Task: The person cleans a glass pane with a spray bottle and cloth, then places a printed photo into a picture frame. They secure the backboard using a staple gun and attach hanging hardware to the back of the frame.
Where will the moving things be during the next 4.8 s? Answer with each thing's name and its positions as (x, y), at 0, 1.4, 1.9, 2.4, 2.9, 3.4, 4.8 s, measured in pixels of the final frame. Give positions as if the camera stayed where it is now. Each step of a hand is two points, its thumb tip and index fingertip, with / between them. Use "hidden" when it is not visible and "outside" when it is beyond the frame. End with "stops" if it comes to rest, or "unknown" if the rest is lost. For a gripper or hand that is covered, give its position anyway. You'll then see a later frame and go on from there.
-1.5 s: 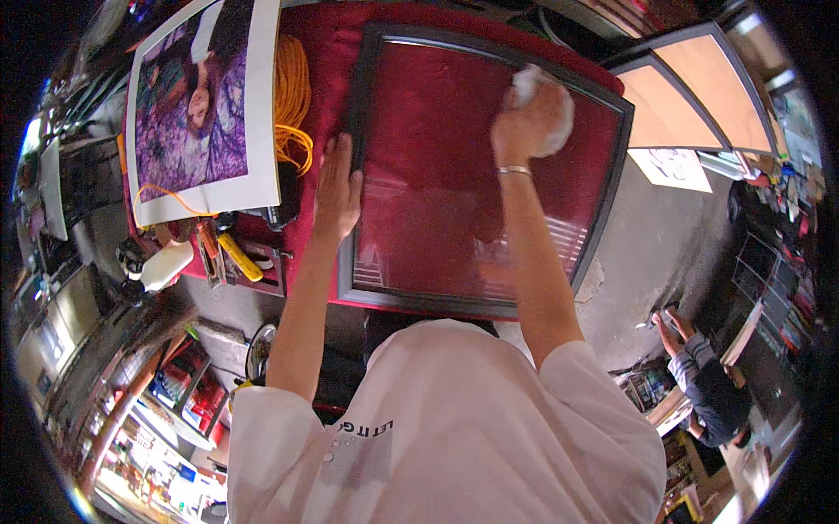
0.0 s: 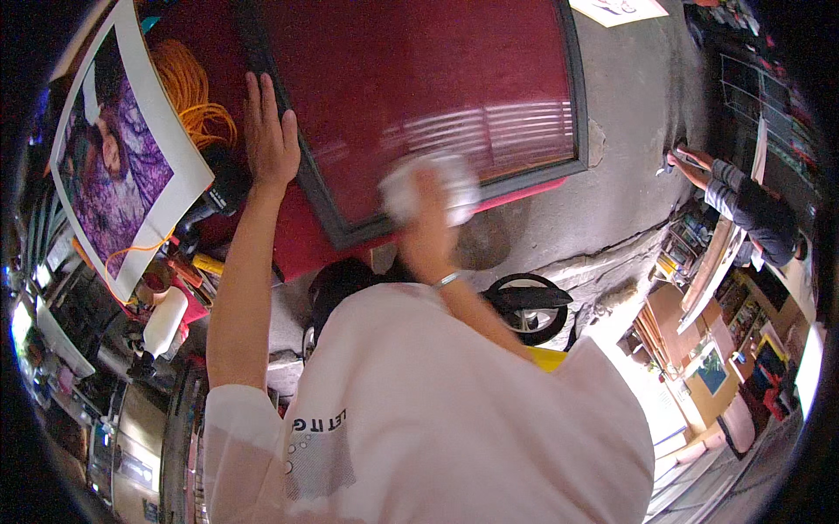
white-grey cleaning cloth: (430, 189) outside (380, 223) (372, 181) (352, 150) (429, 32) (451, 176)
right hand: (414, 213)/(418, 180) outside (386, 249)/(358, 221) (414, 180)/(413, 141) (399, 147)/(384, 115) (447, 42)/(445, 15) (462, 202)/(440, 174)

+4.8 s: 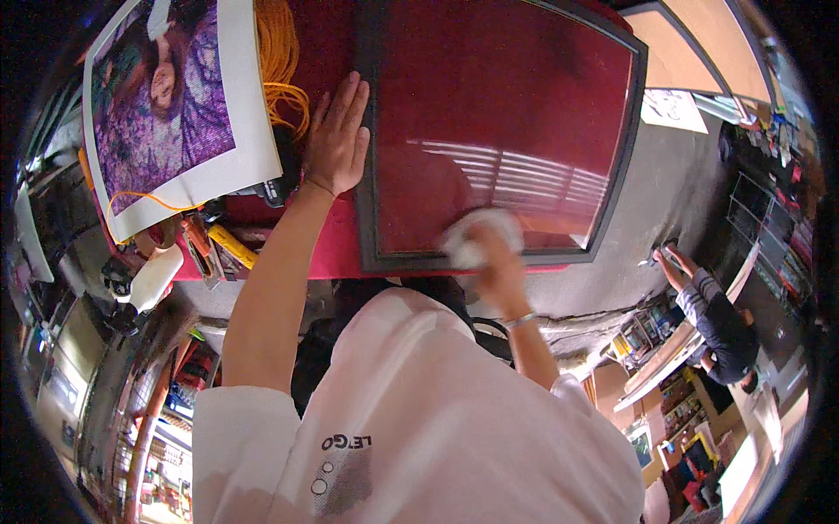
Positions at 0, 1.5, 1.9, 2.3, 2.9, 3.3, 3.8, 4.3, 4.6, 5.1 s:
white-grey cleaning cloth: (481, 238) (412, 111) (439, 34) (430, 255) (485, 238) (431, 222) (439, 232) (593, 218) (620, 121) (464, 12)
left hand: (363, 125)/(366, 81) (366, 131)/(368, 86) (364, 126)/(369, 80) (359, 122)/(367, 80) (356, 121)/(360, 79) (365, 122)/(361, 77) (367, 127)/(356, 80) (367, 135)/(356, 85) (368, 140)/(356, 89) (372, 141)/(364, 88)
right hand: (481, 263)/(474, 234) (391, 144)/(393, 94) (406, 73)/(406, 33) (430, 275)/(417, 253) (471, 259)/(485, 229) (438, 236)/(444, 199) (440, 257)/(438, 224) (581, 206)/(599, 201) (609, 101)/(627, 99) (441, 17)/outside

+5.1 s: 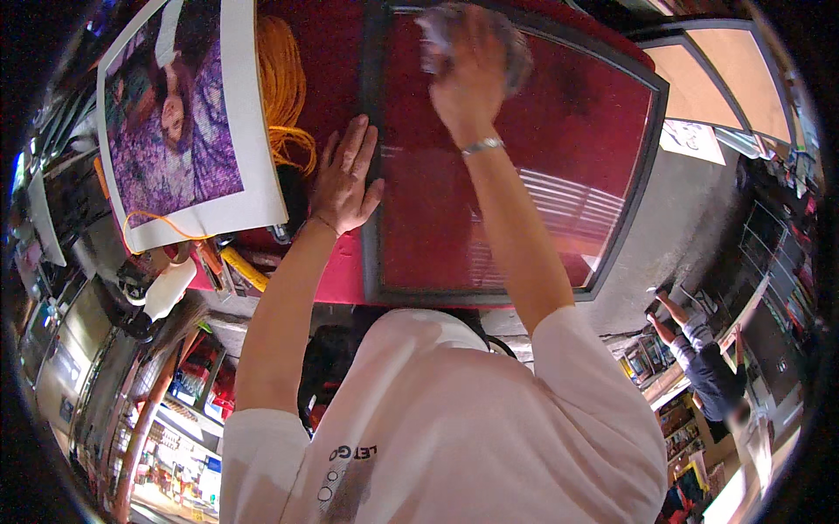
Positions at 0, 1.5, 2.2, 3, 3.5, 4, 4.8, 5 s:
white-grey cleaning cloth: (475, 47) (487, 228) (619, 187) (621, 107) (633, 111) (463, 35) (473, 281) (580, 291)
left hand: (379, 178)/(371, 127) (375, 161)/(372, 116) (370, 165)/(369, 121) (368, 172)/(367, 127) (369, 175)/(368, 132) (375, 173)/(374, 126) (372, 155)/(373, 116) (375, 154)/(378, 115)
right hand: (452, 52)/(468, 17) (476, 240)/(499, 219) (586, 169)/(605, 157) (596, 106)/(613, 88) (612, 106)/(634, 95) (443, 51)/(438, 23) (465, 300)/(461, 287) (569, 298)/(575, 286)

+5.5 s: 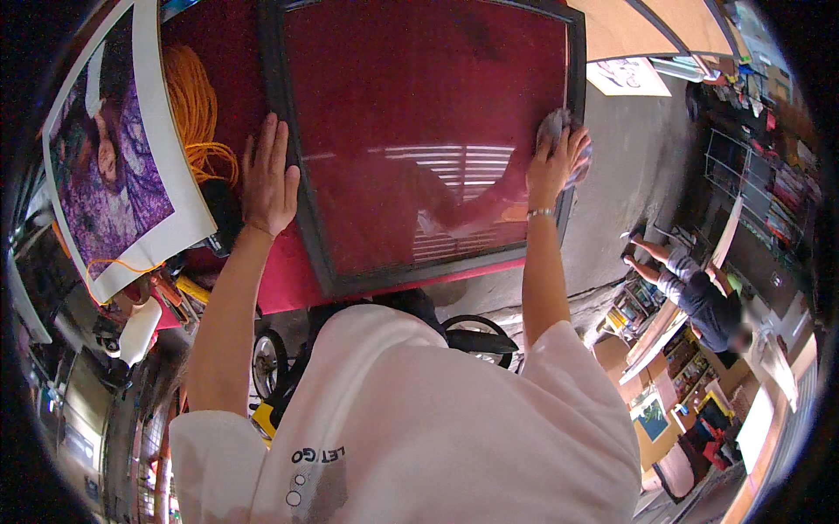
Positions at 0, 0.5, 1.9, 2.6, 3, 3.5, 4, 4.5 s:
white-grey cleaning cloth: (564, 147) (517, 33) (552, 231) (505, 25) (327, 42) (313, 66) (315, 102) (338, 142)
right hand: (546, 139)/(567, 126) (485, 24)/(503, 7) (542, 232)/(556, 215) (469, 11)/(494, 1) (314, 47)/(307, 10) (319, 82)/(318, 48) (338, 121)/(324, 103) (362, 167)/(340, 140)

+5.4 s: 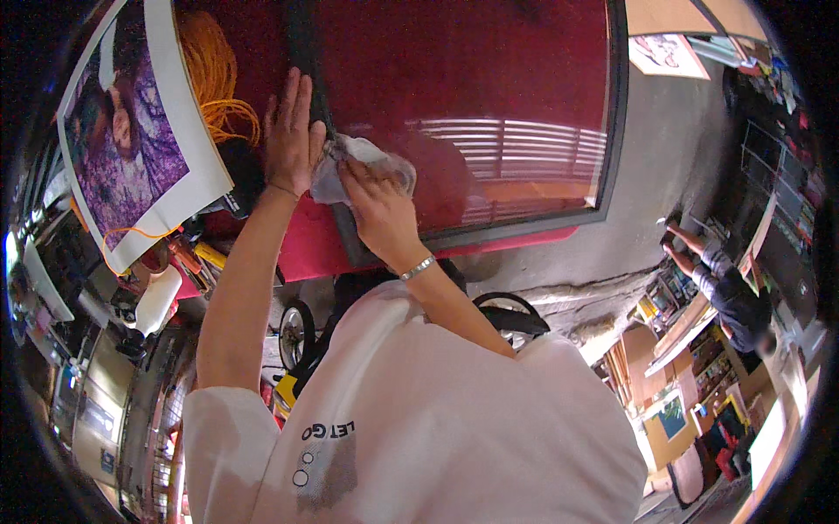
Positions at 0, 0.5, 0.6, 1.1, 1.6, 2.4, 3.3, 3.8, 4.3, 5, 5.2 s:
white-grey cleaning cloth: (363, 169) (374, 197) (493, 168) (573, 176) (396, 235) (606, 122) (348, 31) (486, 219) (609, 88) (349, 2) (377, 193)
right hand: (409, 184)/(404, 147) (412, 214)/(403, 181) (487, 189)/(493, 160) (549, 193)/(563, 173) (391, 263)/(386, 246) (590, 119)/(604, 108) (342, 68)/(323, 50) (483, 239)/(479, 223) (594, 82)/(604, 68) (328, 28)/(315, 3) (367, 223)/(357, 193)

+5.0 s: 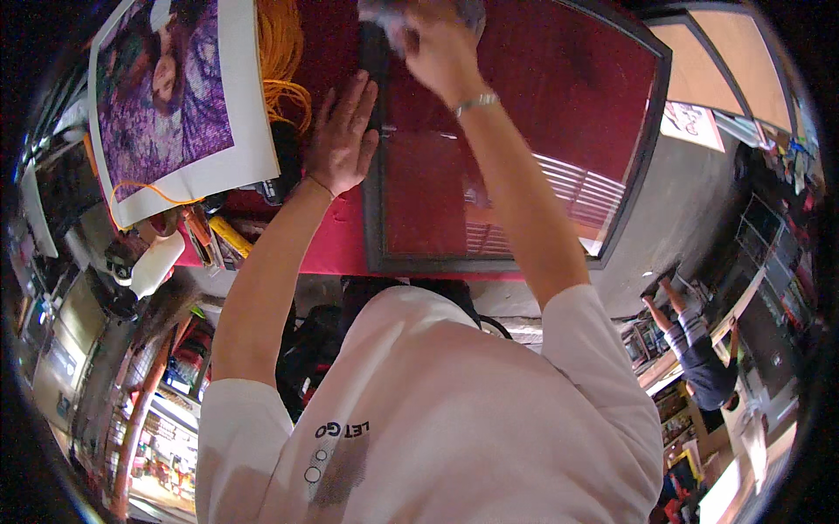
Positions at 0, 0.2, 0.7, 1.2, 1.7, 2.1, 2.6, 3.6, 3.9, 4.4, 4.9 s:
white-grey cleaning cloth: (422, 18) (405, 209) (454, 203) (431, 169) (630, 132) (642, 102) (652, 74) (580, 254) (635, 148) (407, 1) (447, 339)
left hand: (370, 129)/(370, 82) (368, 126)/(370, 80) (360, 121)/(362, 79) (360, 127)/(358, 83) (366, 132)/(364, 87) (368, 138)/(366, 92) (373, 138)/(369, 89) (365, 130)/(362, 85) (364, 132)/(362, 86) (372, 128)/(367, 82) (398, 157)/(388, 117)
right hand: (396, 38)/(390, 10) (389, 235)/(386, 205) (470, 214)/(489, 189) (443, 196)/(438, 167) (534, 124)/(543, 94) (552, 83)/(569, 63) (639, 61)/(654, 56) (568, 271)/(573, 252) (621, 146)/(639, 133) (385, 18)/outside (455, 347)/(454, 330)

